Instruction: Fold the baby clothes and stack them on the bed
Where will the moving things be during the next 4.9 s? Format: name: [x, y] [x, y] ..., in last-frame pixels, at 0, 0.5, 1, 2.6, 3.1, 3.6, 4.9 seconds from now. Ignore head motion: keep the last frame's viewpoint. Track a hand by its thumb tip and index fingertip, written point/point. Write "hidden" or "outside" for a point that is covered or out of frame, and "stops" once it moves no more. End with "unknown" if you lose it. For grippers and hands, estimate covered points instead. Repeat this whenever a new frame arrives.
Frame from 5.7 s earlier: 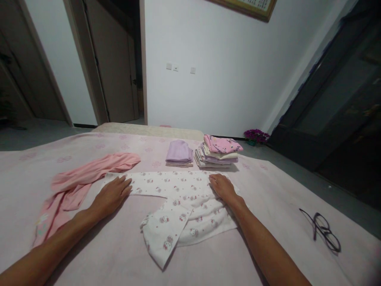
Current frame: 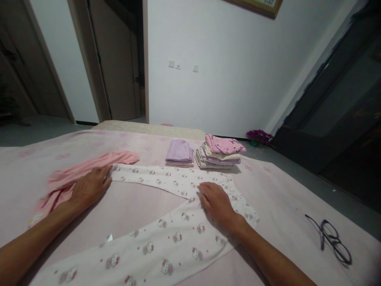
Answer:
white printed baby pants: [188, 208] [180, 214] [180, 214] [179, 216] [179, 217] [179, 217] [186, 205]
salmon pink baby garment: [71, 180] [50, 181] [25, 183] [43, 178] stops
right hand: [202, 193]/[198, 188] [189, 220]/[181, 208] [193, 222]/[187, 223] [242, 202]/[245, 195] [225, 215]/[224, 198] [234, 211]/[233, 200] [200, 191]/[197, 182]

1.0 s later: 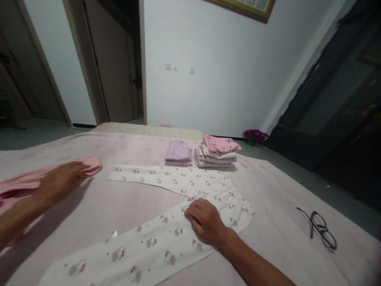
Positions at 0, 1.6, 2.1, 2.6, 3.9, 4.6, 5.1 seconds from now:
white printed baby pants: [182, 211] [180, 213] [179, 213] [180, 213] [186, 202] stops
salmon pink baby garment: [33, 184] [46, 180] stops
right hand: [193, 216]/[187, 217] [238, 197]/[241, 190] [223, 210]/[221, 193] [231, 206]/[230, 196] [199, 188]/[196, 180] [198, 188]/[197, 179] [204, 184]/[205, 177]

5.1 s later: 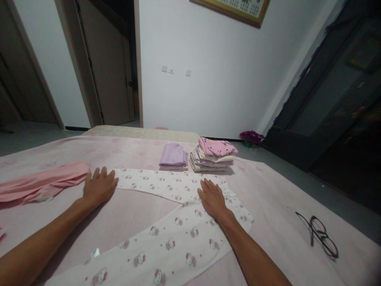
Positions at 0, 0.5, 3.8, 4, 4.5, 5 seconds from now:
white printed baby pants: [180, 213] [180, 213] [152, 201] [156, 199] stops
left hand: [118, 179]/[116, 172] [137, 185]/[139, 174] [73, 195]/[68, 194] [85, 193]/[80, 184] [89, 219]/[96, 214] [83, 212]/[86, 207]
right hand: [200, 190]/[201, 182] [212, 186]/[212, 178] [226, 180]/[229, 177] [226, 184]/[228, 179] [234, 203]/[224, 198] [232, 201]/[226, 199]

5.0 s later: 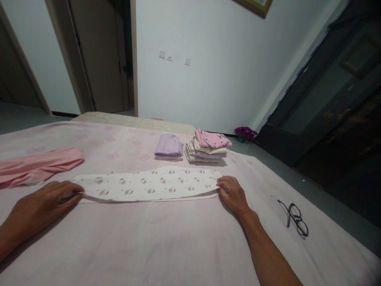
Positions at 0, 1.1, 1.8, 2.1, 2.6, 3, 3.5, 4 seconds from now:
left hand: [78, 195]/[80, 192] [69, 198]/[74, 194] [116, 201]/[126, 189] [89, 180]/[93, 181] [81, 176]/[76, 179] [79, 171]/[75, 167] [77, 179]/[85, 174] [122, 188]/[127, 177]
right hand: [223, 189]/[217, 187] [223, 196]/[219, 196] [191, 190]/[187, 177] [196, 189]/[196, 179] stops

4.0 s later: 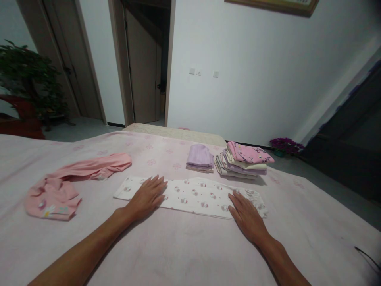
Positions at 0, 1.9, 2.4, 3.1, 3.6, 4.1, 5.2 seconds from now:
left hand: [161, 195]/[165, 184] [142, 188]/[145, 179] [196, 176]/[194, 176] [205, 180]/[199, 185] unknown
right hand: [231, 208]/[230, 196] [237, 189]/[237, 187] [224, 191]/[222, 184] [224, 191]/[222, 184] [224, 191]/[222, 184] [224, 191]/[222, 184] [232, 193]/[236, 186]

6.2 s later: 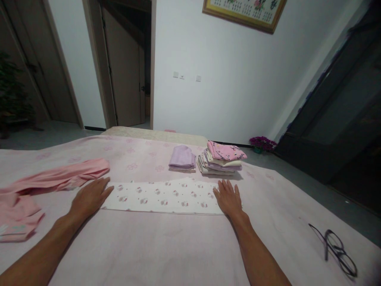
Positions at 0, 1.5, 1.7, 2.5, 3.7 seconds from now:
white printed baby pants: hidden [168, 197] [174, 197] [193, 194] [201, 197]
right hand: [216, 190]/[220, 182] [213, 189]/[211, 182] [196, 190]/[193, 185] [185, 195]/[182, 193] [228, 192]/[221, 184]

